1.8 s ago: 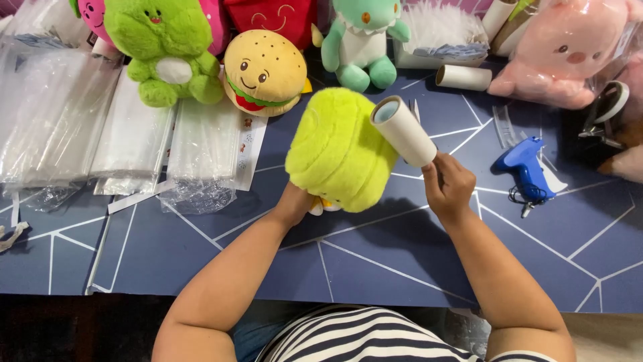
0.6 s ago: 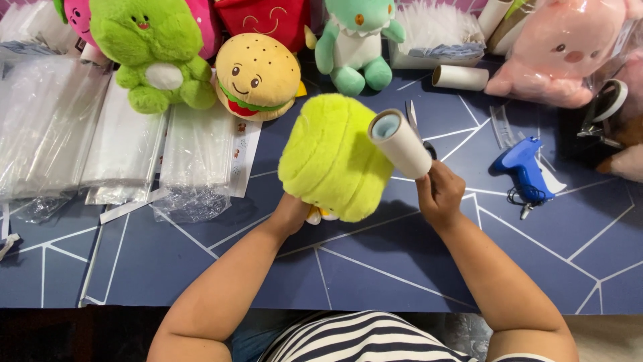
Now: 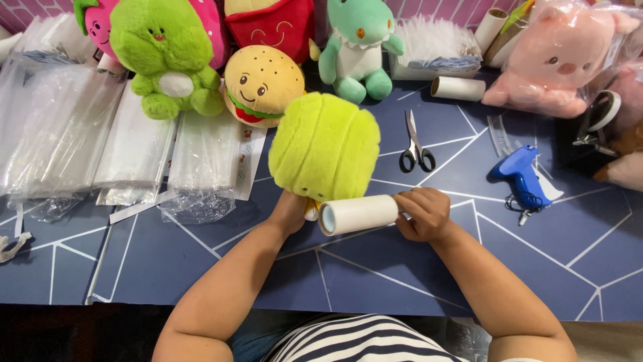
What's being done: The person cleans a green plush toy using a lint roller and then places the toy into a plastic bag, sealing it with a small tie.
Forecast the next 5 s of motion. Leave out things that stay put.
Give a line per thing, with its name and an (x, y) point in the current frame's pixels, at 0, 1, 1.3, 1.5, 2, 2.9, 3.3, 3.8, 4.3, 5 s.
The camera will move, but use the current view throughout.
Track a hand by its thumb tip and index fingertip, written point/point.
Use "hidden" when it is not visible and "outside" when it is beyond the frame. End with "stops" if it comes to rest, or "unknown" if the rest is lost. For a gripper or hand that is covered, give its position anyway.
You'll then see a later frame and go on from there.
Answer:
lime green ribbed plush toy with smiley face: (323, 149) (326, 148) (331, 152) (325, 148) (333, 150) (327, 144) (332, 149) (326, 142) (338, 146) (325, 139)
lint roller with light blue handle: (361, 214) (364, 197) (385, 164) (371, 179) (396, 162) (378, 186) (389, 161) (367, 195) (383, 163) (341, 194)
left hand: (321, 195)/(325, 185) (324, 196)/(328, 186) (332, 197)/(337, 184) (329, 193)/(331, 181) (343, 191)/(344, 183) (335, 184)/(342, 183) (338, 186)/(344, 184) (329, 185)/(336, 174) (333, 193)/(338, 182) (327, 193)/(322, 175)
right hand: (390, 212)/(391, 200) (391, 198)/(392, 185) (411, 177)/(406, 166) (396, 183)/(396, 175) (418, 179)/(416, 164) (401, 189)/(401, 179) (411, 175)/(408, 166) (392, 193)/(394, 182) (408, 180)/(406, 170) (372, 198)/(377, 186)

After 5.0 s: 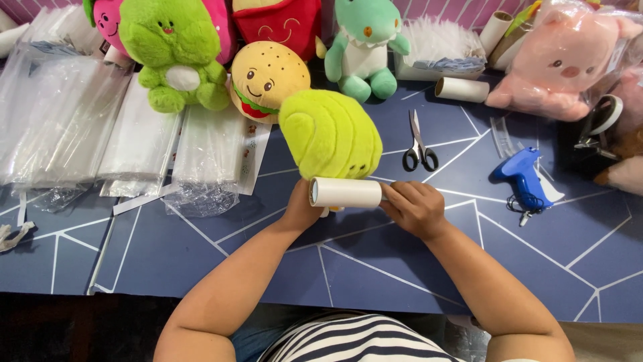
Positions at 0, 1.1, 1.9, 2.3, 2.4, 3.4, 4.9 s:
lime green ribbed plush toy with smiley face: (331, 138) (319, 132) (324, 130) (326, 135) (330, 137) (349, 145) (342, 137)
lint roller with light blue handle: (347, 193) (345, 186) (342, 179) (375, 163) (381, 144) (386, 147) (364, 166)
left hand: (331, 192)/(327, 174) (318, 187)/(293, 153) (327, 185)/(294, 148) (327, 185)/(293, 148) (329, 181)/(293, 146) (332, 191)/(309, 149) (333, 185)/(302, 149)
right hand: (377, 197)/(382, 185) (378, 196)/(381, 184) (375, 198)/(378, 183) (399, 189)/(400, 173) (404, 180)/(407, 163) (412, 178)/(417, 162) (392, 192)/(397, 177)

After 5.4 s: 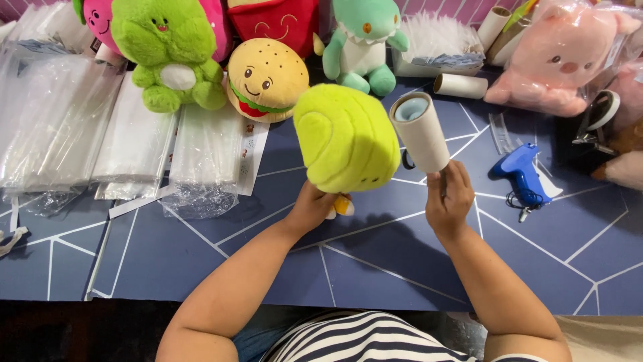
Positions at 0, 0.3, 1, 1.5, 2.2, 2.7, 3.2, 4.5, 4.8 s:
lime green ribbed plush toy with smiley face: (346, 140) (338, 139) (337, 143) (340, 147) (335, 153) (345, 165) (348, 157) (362, 185) (341, 144)
lint roller with light blue handle: (421, 133) (393, 148) (406, 152) (372, 213) (422, 124) (423, 155) (453, 131) (401, 132) (432, 156)
left hand: (341, 189)/(347, 174) (341, 184)/(350, 190) (339, 180)/(343, 199) (317, 186)/(337, 188) (338, 200)/(339, 204) (302, 219)/(303, 220) (302, 225)/(303, 225) (346, 198)/(340, 194) (342, 190)/(337, 189)
right hand: (438, 172)/(435, 157) (416, 175)/(418, 161) (427, 177)/(427, 161) (402, 205)/(395, 194) (436, 165)/(420, 169) (442, 179)/(429, 181) (467, 162)/(451, 168) (424, 158)/(422, 156) (455, 180)/(450, 174)

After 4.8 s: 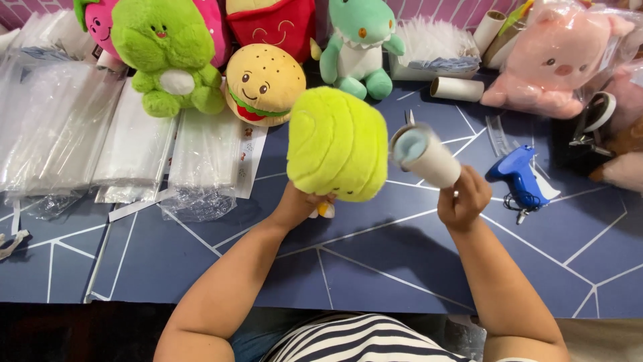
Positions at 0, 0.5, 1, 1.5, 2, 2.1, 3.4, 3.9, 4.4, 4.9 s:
lime green ribbed plush toy with smiley face: (338, 146) (357, 170) (375, 211) (318, 153) (330, 171) (331, 172) (331, 148) (342, 154) (354, 168) (348, 158)
lint roller with light blue handle: (427, 157) (406, 170) (383, 145) (441, 125) (417, 163) (418, 164) (378, 200) (393, 170) (423, 168) (383, 180)
left hand: (339, 191)/(333, 191) (340, 202)/(339, 201) (344, 212)/(349, 210) (305, 201)/(309, 209) (319, 183)/(341, 193) (319, 183)/(341, 194) (306, 171)/(319, 188) (304, 170)/(332, 197) (305, 175)/(350, 205) (302, 166)/(346, 191)
right hand: (450, 180)/(446, 175) (436, 183)/(434, 166) (419, 170)/(417, 162) (436, 174)/(418, 162) (429, 182)/(425, 166) (429, 182)/(426, 166) (410, 190)/(404, 178) (422, 175)/(414, 165) (449, 179)/(445, 166) (417, 186)/(414, 171)

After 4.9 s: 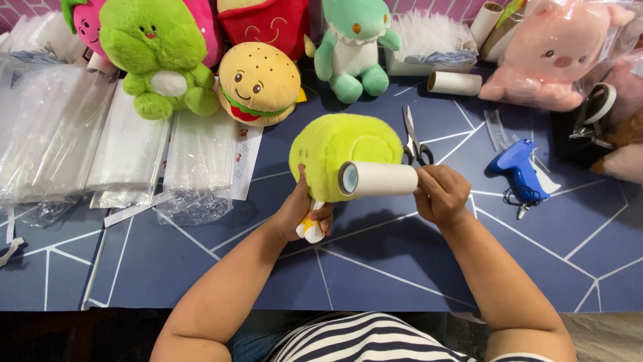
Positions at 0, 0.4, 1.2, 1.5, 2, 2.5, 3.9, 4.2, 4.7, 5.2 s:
lime green ribbed plush toy with smiley face: (344, 157) (338, 151) (337, 149) (326, 144) (342, 150) (333, 145) (336, 141) (324, 136) (317, 132) (318, 135)
lint roller with light blue handle: (379, 179) (354, 203) (387, 147) (344, 184) (393, 145) (338, 188) (403, 137) (379, 161) (364, 177) (407, 150)
left hand: (297, 166)/(342, 191) (289, 162)/(335, 184) (343, 186)/(351, 192) (324, 180)/(339, 192) (342, 190)/(351, 192) (332, 188)/(340, 196) (336, 178)/(341, 198) (326, 170)/(331, 193) (323, 166)/(325, 190) (329, 167)/(332, 189)
right hand: (413, 185)/(411, 169) (389, 202)/(391, 185) (417, 171)/(416, 156) (376, 190)/(380, 178) (424, 171)/(423, 154) (370, 198)/(376, 183) (434, 155)/(432, 143) (411, 161)/(407, 150) (396, 174)/(398, 163) (432, 164)/(428, 151)

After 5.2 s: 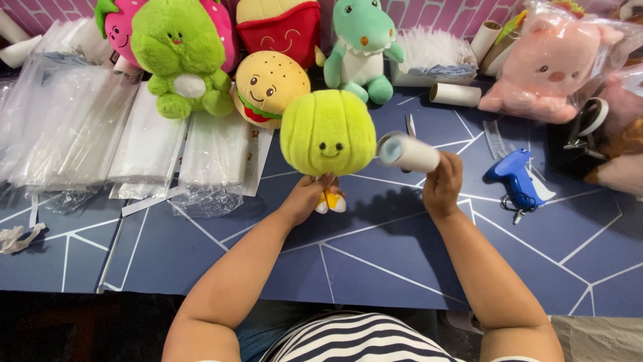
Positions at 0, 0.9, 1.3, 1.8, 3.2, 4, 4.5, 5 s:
lime green ribbed plush toy with smiley face: (328, 136) (363, 166) (348, 168) (369, 210) (368, 225) (337, 212) stops
lint roller with light blue handle: (410, 153) (393, 137) stops
left hand: (336, 166)/(339, 187) (342, 206)/(351, 187) (322, 197)/(337, 190) (345, 200)/(356, 185) (353, 203)/(353, 189) (349, 176)/(343, 163) (336, 172)/(333, 165) (339, 172)/(339, 165)
right hand: (434, 166)/(430, 154) (410, 178)/(411, 140) (392, 182)/(399, 146) (409, 204)/(406, 174) (400, 193)/(393, 182) (425, 132)/(421, 133) (449, 77)/(452, 77) (479, 60)/(477, 57)

